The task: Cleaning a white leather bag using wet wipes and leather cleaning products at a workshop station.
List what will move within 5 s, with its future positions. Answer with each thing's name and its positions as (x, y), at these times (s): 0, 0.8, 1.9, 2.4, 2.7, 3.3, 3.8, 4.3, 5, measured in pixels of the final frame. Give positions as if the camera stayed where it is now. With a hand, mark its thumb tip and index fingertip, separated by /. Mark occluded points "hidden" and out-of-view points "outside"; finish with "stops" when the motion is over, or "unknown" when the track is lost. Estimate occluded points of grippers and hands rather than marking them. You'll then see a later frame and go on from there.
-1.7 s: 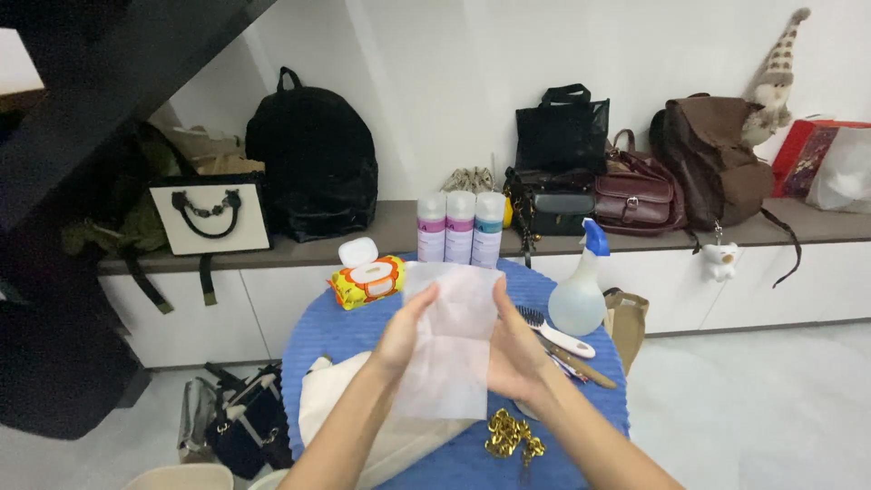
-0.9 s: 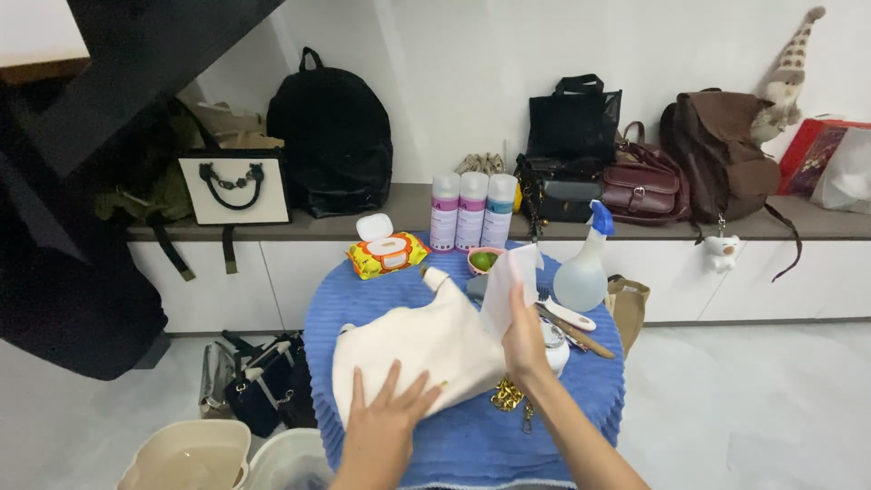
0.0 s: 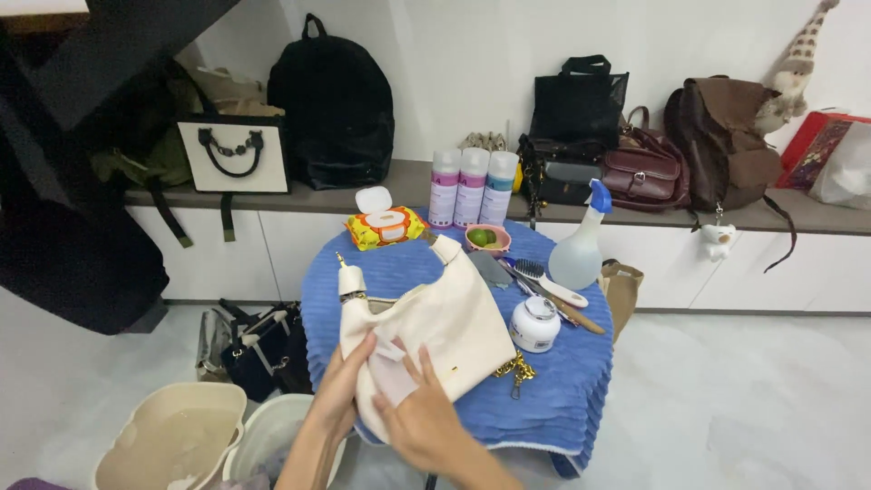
white leather bag: (429, 333) (412, 345) (422, 352) (422, 356) (421, 356) (416, 359) (425, 349) (409, 347) (435, 343)
white wet wipe: (391, 370) (425, 366) (448, 380) (442, 391) (433, 407) (497, 312) (391, 367) (469, 325) (540, 302)
left hand: (374, 335)/(377, 322) (362, 337)/(378, 323) (381, 337)/(392, 343) (384, 342)/(395, 350) (384, 343)/(396, 353) (378, 343)/(391, 347) (369, 353)/(381, 353) (385, 323)/(380, 304) (473, 285)/(476, 270)
right hand: (372, 395)/(370, 349) (442, 380)/(428, 339) (446, 396)/(446, 368) (461, 398)/(435, 371) (460, 418)/(432, 385) (501, 345)/(507, 312) (391, 421)/(361, 380) (489, 340)/(464, 310) (583, 304)/(544, 273)

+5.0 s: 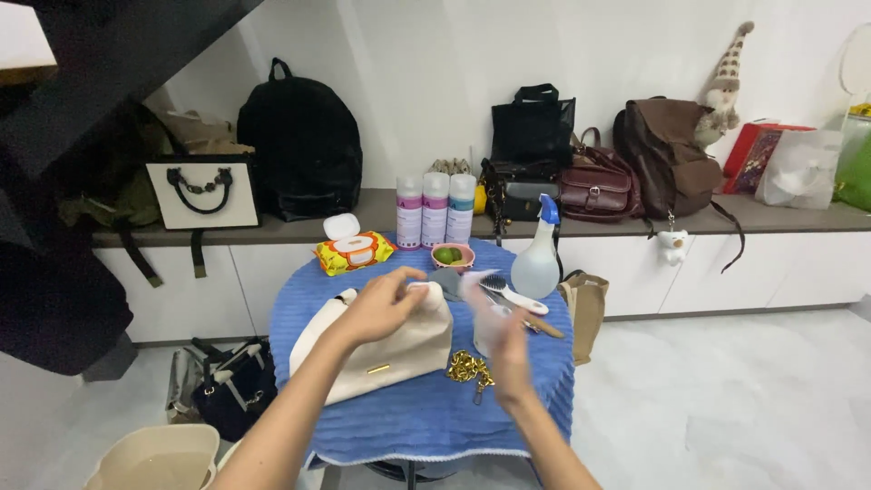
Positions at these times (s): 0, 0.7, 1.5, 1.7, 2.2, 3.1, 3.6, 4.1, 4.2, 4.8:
white leather bag: (381, 350) (372, 351) (369, 379) (370, 373) (366, 376) (377, 387) (376, 391) (366, 390) (363, 391) (356, 386)
white wet wipe: (483, 306) (443, 282) (420, 318) (407, 299) (411, 335) (400, 329) (361, 324) (420, 359) (423, 345) (407, 401)
left hand: (421, 295)/(426, 282) (420, 282)/(426, 295) (414, 288)/(417, 303) (378, 289)/(391, 294) (352, 305)/(391, 316) (352, 306)/(393, 314) (349, 316)/(385, 322) (345, 312)/(388, 322) (352, 305)/(386, 318) (377, 338)/(382, 312)
right hand: (520, 304)/(487, 279) (455, 257)/(434, 272) (421, 323)/(400, 310) (371, 306)/(377, 274) (385, 318)/(389, 295) (352, 332)/(349, 308) (343, 335)/(339, 310) (371, 360)/(388, 332) (375, 334)/(397, 322) (396, 399)/(394, 364)

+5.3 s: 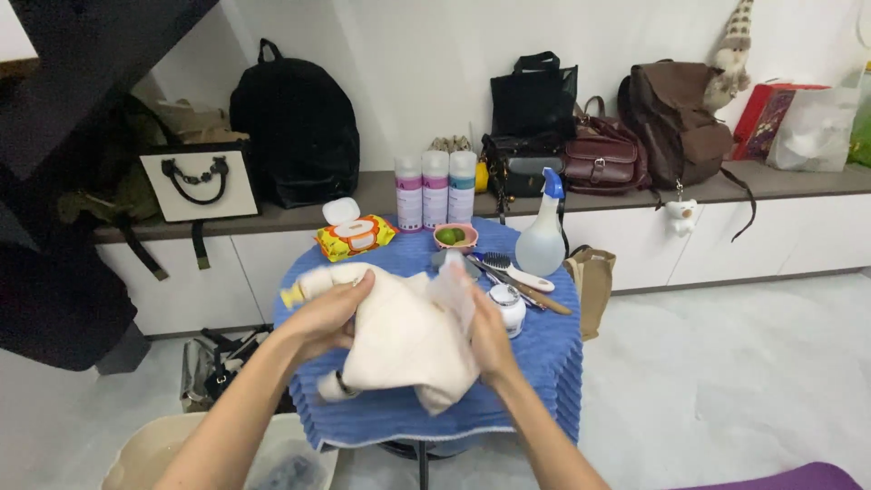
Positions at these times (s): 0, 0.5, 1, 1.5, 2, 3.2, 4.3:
white leather bag: (401, 336) (359, 309) (358, 320) (367, 320) (368, 319) (364, 305) (373, 336)
white wet wipe: (452, 290) (388, 324) (373, 358) (406, 369) (393, 342) (445, 293) (448, 333)
left hand: (370, 272)/(387, 291) (349, 306)/(386, 294) (344, 327)/(379, 325) (358, 327)/(393, 332) (364, 328)/(387, 335) (346, 268)/(378, 275) (398, 294)/(390, 303)
right hand: (463, 288)/(450, 269) (384, 329)/(388, 289) (369, 368)/(356, 345) (404, 368)/(385, 350) (385, 352)/(371, 333) (455, 278)/(447, 271) (450, 311)/(447, 320)

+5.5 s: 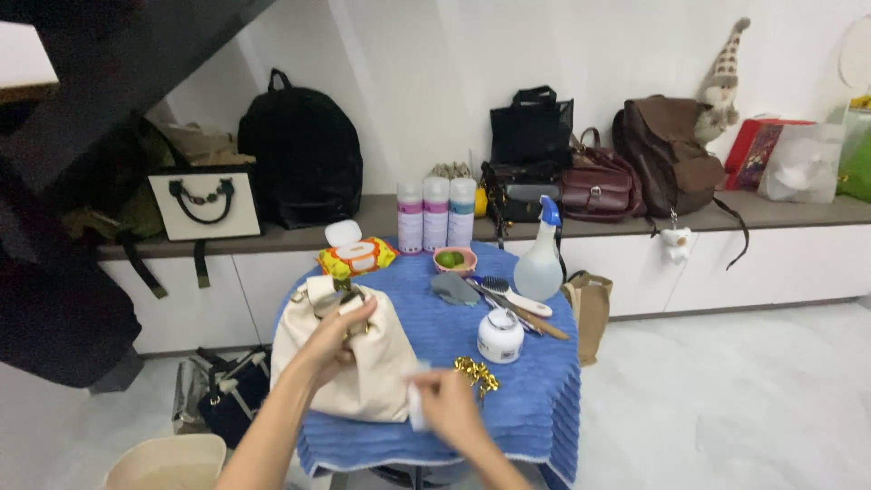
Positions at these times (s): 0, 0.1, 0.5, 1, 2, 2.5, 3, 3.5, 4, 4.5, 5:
white leather bag: (347, 358) (350, 362) (340, 360) (383, 382) (369, 391) (368, 393) (356, 397) (359, 385) (360, 385) (385, 370) (384, 358)
white wet wipe: (418, 397) (422, 343) (417, 394) (466, 329) (382, 314) (348, 334) (382, 315) (349, 330) (408, 318) (460, 307) (375, 407)
left hand: (379, 299)/(362, 311) (387, 302)/(369, 315) (370, 283)/(348, 307) (419, 311)/(412, 312) (361, 312)/(384, 300) (332, 305)/(365, 302) (372, 303)/(393, 315) (309, 286)/(366, 306) (349, 303)/(367, 309) (341, 348)/(363, 340) (341, 357)/(380, 351)
right hand: (425, 388)/(403, 378) (423, 337)/(414, 325) (412, 402)/(406, 382) (468, 329)/(469, 317) (361, 325)/(375, 284) (333, 364)/(349, 306) (379, 322)/(398, 284) (325, 368)/(344, 318) (417, 337)/(388, 340) (465, 311)/(458, 294) (374, 445)/(379, 394)

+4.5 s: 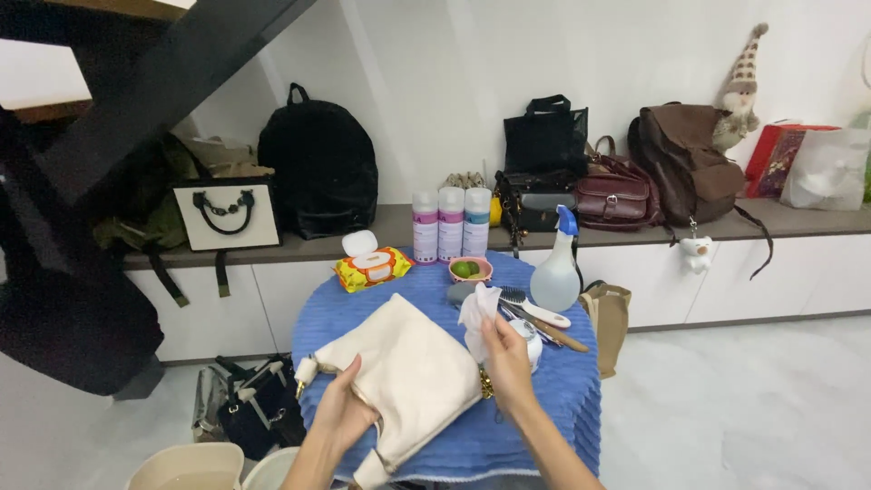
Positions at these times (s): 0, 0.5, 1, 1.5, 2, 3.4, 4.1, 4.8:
white wet wipe: (479, 316) (395, 416) (409, 420) (392, 401) (388, 415) hidden (483, 371) (452, 454)
left hand: (361, 356)/(382, 349) (360, 366)/(399, 359) (370, 367)/(413, 368) (369, 368)/(410, 371) (369, 363)/(405, 361) (368, 364)/(409, 354) stops
right hand: (484, 320)/(476, 303) (394, 454)/(399, 403) (402, 460)/(404, 400) (370, 431)/(376, 380) (391, 476)/(378, 407) (415, 411)/(458, 386) (485, 370)/(483, 371) (454, 424)/(450, 421)

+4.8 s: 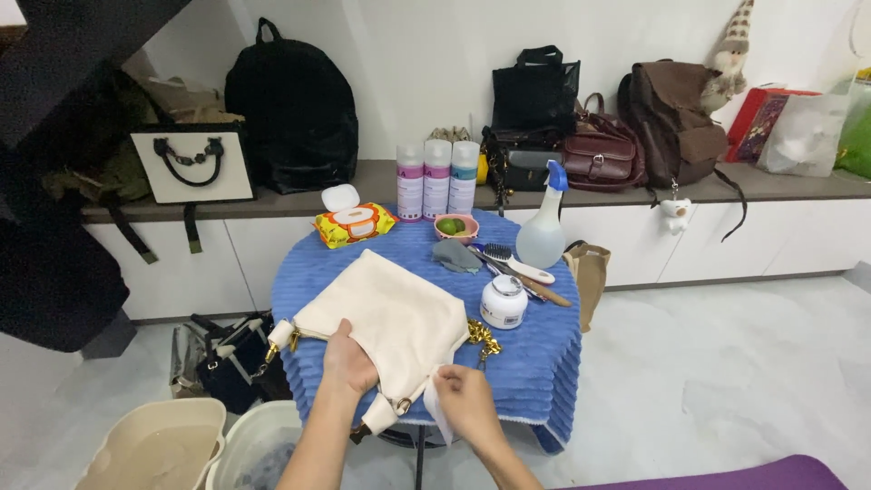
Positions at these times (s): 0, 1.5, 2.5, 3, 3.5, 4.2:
white leather bag: (382, 324) (396, 339) (396, 341) (398, 340) (398, 341) (364, 298)
white wet wipe: (437, 404) (456, 368) (433, 399) (423, 396) (408, 391) (469, 339)
left hand: (347, 318)/(386, 309) (362, 292)/(374, 296) (419, 388)/(410, 335) (406, 400)/(411, 346) (394, 380)/(411, 367) (299, 323)/(298, 346)
right hand: (438, 376)/(435, 373) (455, 338)/(453, 328) (430, 393)/(445, 389) (413, 438)/(419, 376) (431, 436)/(415, 394) (481, 336)/(476, 365)

